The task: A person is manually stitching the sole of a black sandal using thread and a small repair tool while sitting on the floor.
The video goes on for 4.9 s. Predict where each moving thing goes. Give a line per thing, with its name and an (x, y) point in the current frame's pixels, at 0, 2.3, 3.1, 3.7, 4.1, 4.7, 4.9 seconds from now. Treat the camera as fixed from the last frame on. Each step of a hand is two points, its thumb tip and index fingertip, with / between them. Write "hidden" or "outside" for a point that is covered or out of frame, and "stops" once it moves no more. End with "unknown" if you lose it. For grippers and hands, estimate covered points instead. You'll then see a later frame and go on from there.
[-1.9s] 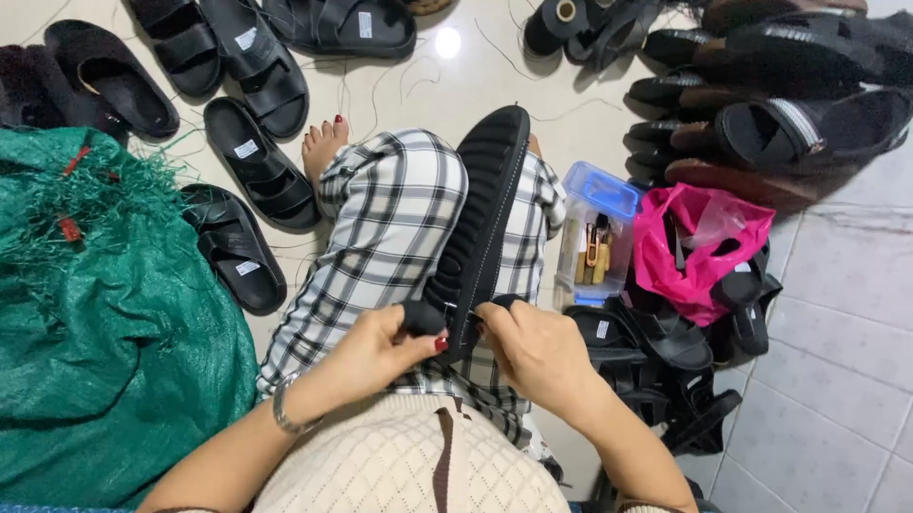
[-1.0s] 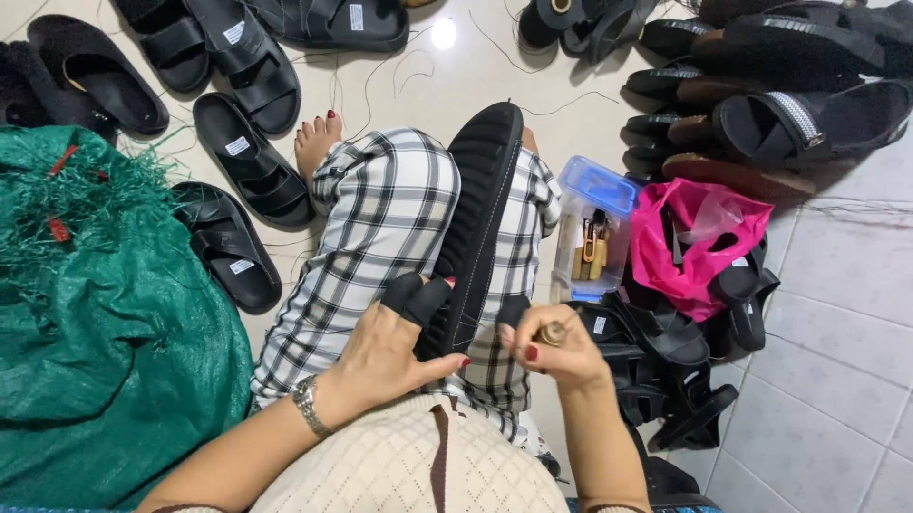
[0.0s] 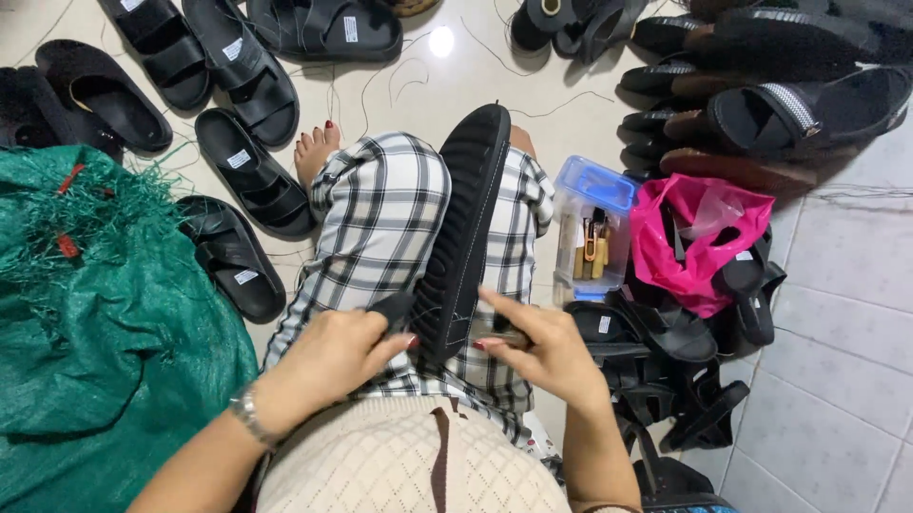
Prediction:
wooden-handled stitching awl: (511, 339) hidden (594, 245) (586, 234) (557, 256) (507, 292) (506, 291)
dark blue-gray thread spool: hidden (242, 291) (309, 275) (298, 261) (290, 263) stops
thin stitching thread: (449, 313) (387, 291) (498, 311) (488, 298) (451, 297) (440, 284) (440, 284)
left hand: (404, 341)/(370, 346) (55, 288)/(10, 325) (315, 294)/(302, 291) (318, 275)/(297, 255) (195, 344)/(172, 351) (418, 333)/(440, 222) (430, 325)/(453, 221)
right hand: (488, 350)/(483, 293) (598, 276)/(601, 248) (578, 240)/(586, 237) (572, 225)/(577, 227) (550, 295)/(535, 252) (509, 304)/(477, 271) (509, 306)/(473, 273)

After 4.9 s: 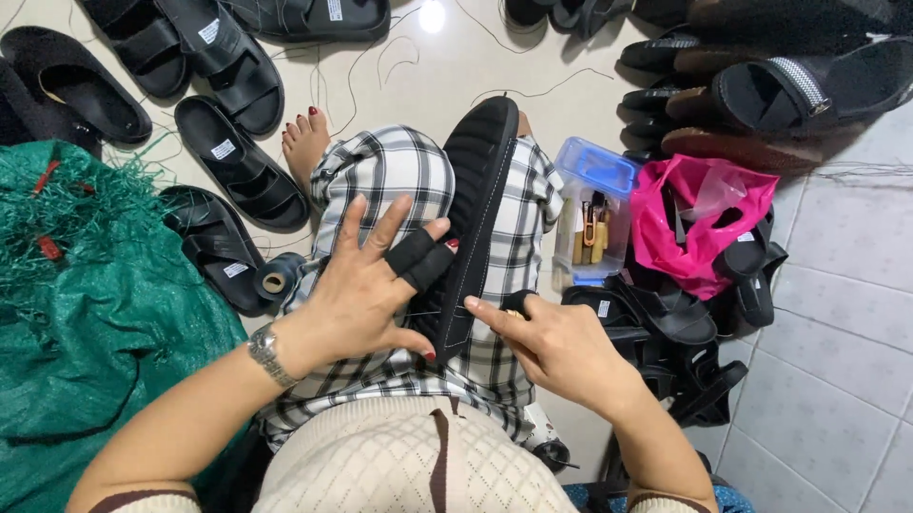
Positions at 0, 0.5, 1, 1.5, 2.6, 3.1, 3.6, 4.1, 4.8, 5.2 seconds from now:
wooden-handled stitching awl: (506, 318) (489, 323) (491, 312) (464, 305) (515, 344) (530, 328) (547, 310) (528, 311) (504, 313) (486, 312)
thin stitching thread: (435, 313) (435, 313) (428, 323) (435, 309) (479, 308) (443, 298) (464, 302) (441, 300) (442, 312) (442, 312)
left hand: (427, 352)/(448, 245) (429, 349)/(452, 258) (412, 343)/(407, 325) (426, 334)/(423, 318) (448, 362)/(449, 286) (259, 269)/(232, 268) (423, 342)/(439, 285) (289, 300)/(276, 330) (430, 351)/(450, 238) (438, 347)/(454, 240)
right hand: (510, 333)/(471, 299) (500, 340)/(468, 309) (494, 322)/(481, 303) (478, 318)/(466, 299) (524, 338)/(500, 312) (639, 310)/(643, 277) (511, 325)/(510, 325) (560, 269)/(559, 239) (507, 325)/(475, 296) (502, 335)/(469, 296)

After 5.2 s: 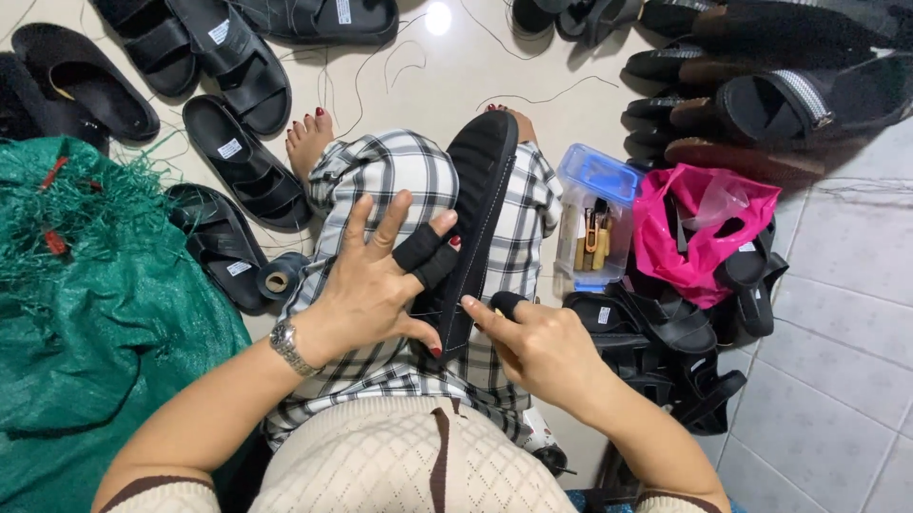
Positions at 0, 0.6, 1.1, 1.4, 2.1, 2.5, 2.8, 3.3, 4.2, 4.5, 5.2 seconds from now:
black sandal with ribbed sole and white stitching: (471, 235) (470, 236) (472, 227) (470, 228) (469, 234) (469, 234) (469, 234) (478, 226) (459, 233) (460, 256) (450, 279)
wooden-handled stitching awl: (488, 313) (480, 299) (540, 328) (540, 318) (638, 320) (525, 328) (560, 304) (555, 260) (466, 265) (491, 299) (488, 346)
thin stitching thread: (445, 313) (442, 302) (472, 302) (476, 305) (452, 293) (463, 301) (478, 305) (488, 278) hidden hidden (425, 338)
left hand: (440, 347)/(458, 242) (424, 330)/(441, 309) (450, 342)/(423, 287) (458, 353)/(444, 269) (366, 289)/(371, 276) (405, 318)/(379, 319) (434, 365)/(462, 318) (427, 350)/(395, 367) (457, 352)/(434, 314) (432, 372)/(406, 351) (415, 380)/(437, 269)
right hand: (504, 337)/(471, 298) (490, 313)/(484, 295) (553, 349)/(524, 309) (502, 332)/(502, 333) (616, 289)/(622, 284) (513, 332)/(514, 288) (528, 319)/(520, 317) (523, 246)/(527, 248) (449, 267)/(499, 190) (461, 310)/(486, 248) (497, 360)/(468, 325)

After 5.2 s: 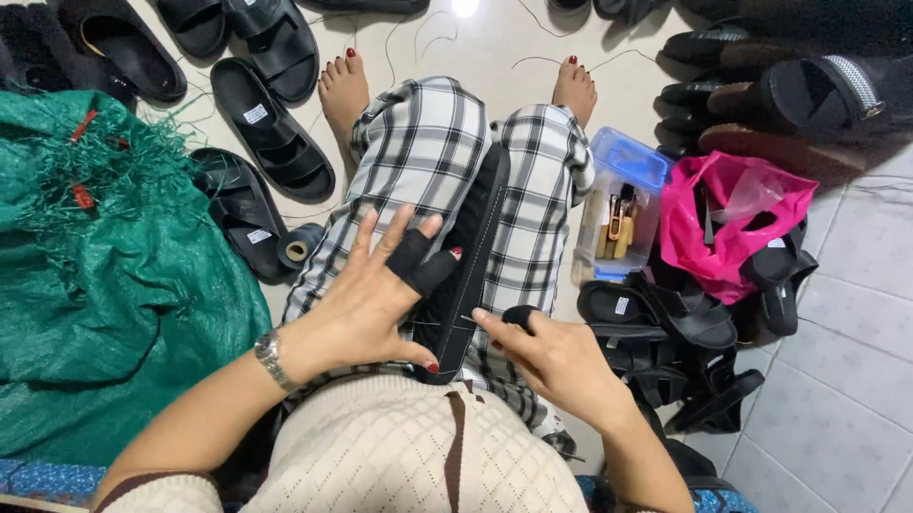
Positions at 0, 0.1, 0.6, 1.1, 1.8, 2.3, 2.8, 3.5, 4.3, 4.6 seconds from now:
black sandal with ribbed sole and white stitching: (464, 264) (464, 261) (462, 261) (462, 262) (475, 253) (477, 255) (471, 257) (483, 262) (472, 263) (472, 263)
wooden-handled stitching awl: (499, 333) (497, 327) (494, 325) (487, 330) (484, 308) (480, 309) (525, 338) (496, 339) (521, 333) (545, 321)
thin stitching thread: (435, 323) (435, 323) (435, 323) (437, 321) (440, 317) (451, 307) (474, 319) (483, 327) (472, 316) (474, 324)
left hand: (423, 365)/(452, 252) (423, 362)/(454, 250) (424, 363)/(452, 251) (438, 370)/(462, 260) (423, 340)/(415, 335) (459, 352)/(439, 334) (448, 367)/(438, 279) (477, 365)/(461, 283) (428, 339)/(386, 338) (447, 342)/(437, 327)
right hand: (507, 349)/(480, 311) (503, 346)/(474, 308) (502, 343)/(471, 310) (496, 342)/(467, 319) (496, 325)/(496, 314) (495, 327)/(483, 310) (495, 344)/(493, 328) (512, 345)/(516, 339) (502, 329)/(505, 304) (521, 318)/(515, 332)

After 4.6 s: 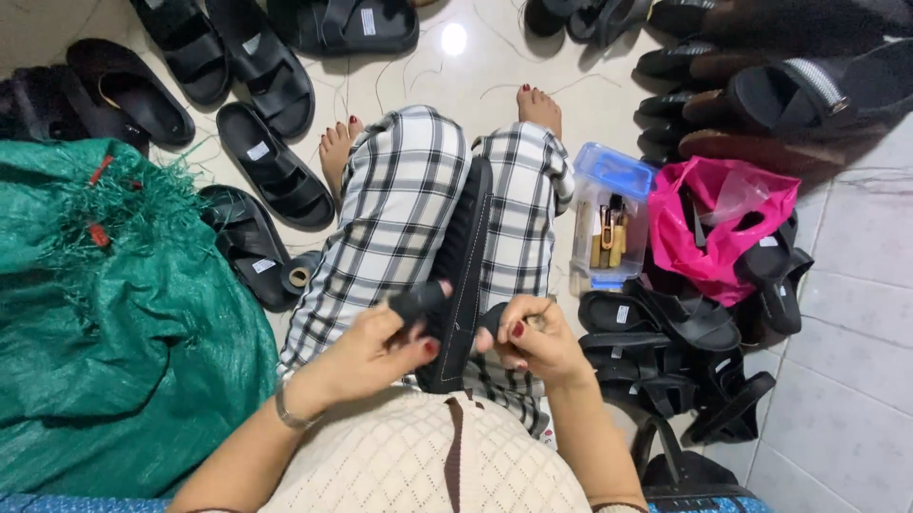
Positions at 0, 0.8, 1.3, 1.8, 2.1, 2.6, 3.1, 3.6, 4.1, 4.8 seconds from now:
wooden-handled stitching awl: (532, 323) (496, 317) (495, 316) (477, 316) (474, 308) (466, 307) (521, 334) (556, 341) (655, 322) (543, 312)
thin stitching thread: (462, 329) (435, 312) (435, 312) (436, 311) (437, 310) (443, 313) (462, 319) (474, 321) (448, 294) (468, 309)
left hand: (436, 348)/(427, 334) (367, 295)/(349, 219) (427, 358)/(445, 244) (437, 356)/(452, 253) (431, 333)/(409, 299) (446, 344)/(434, 319) (448, 364)/(430, 278) (465, 359)/(449, 277) (347, 281)/(331, 299) (440, 342)/(430, 340)
right hand: (508, 322)/(503, 335) (504, 332)/(479, 297) (500, 331)/(469, 302) (495, 343)/(465, 305) (482, 320)/(477, 304) (485, 321)/(475, 304) (488, 335)/(483, 328) (512, 350)/(505, 332) (629, 296)/(634, 285) (508, 319)/(506, 330)

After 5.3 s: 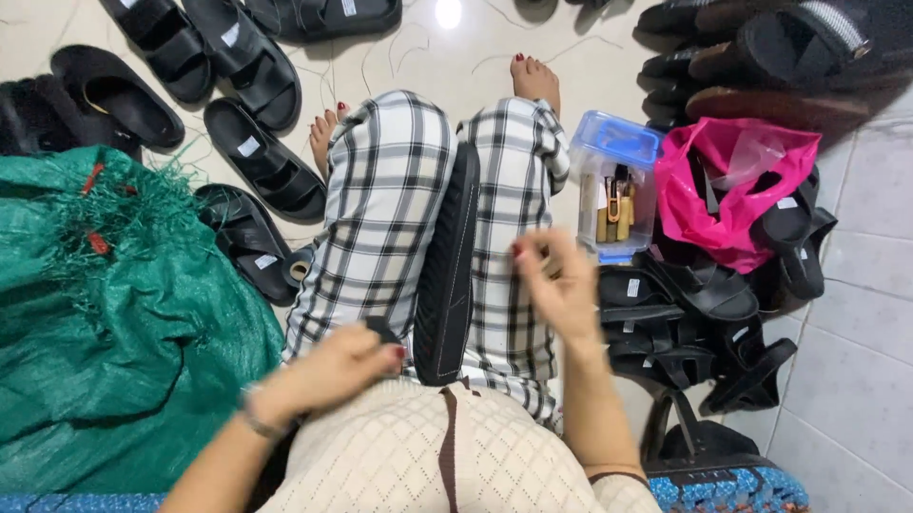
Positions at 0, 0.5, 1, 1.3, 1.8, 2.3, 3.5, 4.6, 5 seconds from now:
wooden-handled stitching awl: (549, 265) (494, 307) (481, 306) (472, 299) (468, 290) (456, 296) (472, 324) (531, 279) (503, 276)
thin stitching thread: (456, 299) (429, 309) (429, 309) (429, 305) (429, 298) (429, 302) (456, 306) (455, 295) (447, 296)
left hand: (385, 357)/(360, 371) (401, 332)/(396, 221) (432, 344)/(444, 240) (436, 336)/(444, 233) (424, 322)/(406, 291) (432, 325)/(422, 303) (426, 316)/(418, 295) (440, 332)/(391, 335) (416, 344)/(375, 374)
right hand: (522, 252)/(535, 234) (500, 323)/(468, 292) (505, 332)/(465, 293) (492, 322)/(460, 289) (486, 298)/(484, 293) (477, 306)/(467, 293) (489, 309)/(479, 295) (496, 272)/(496, 283) (465, 257)/(465, 264)

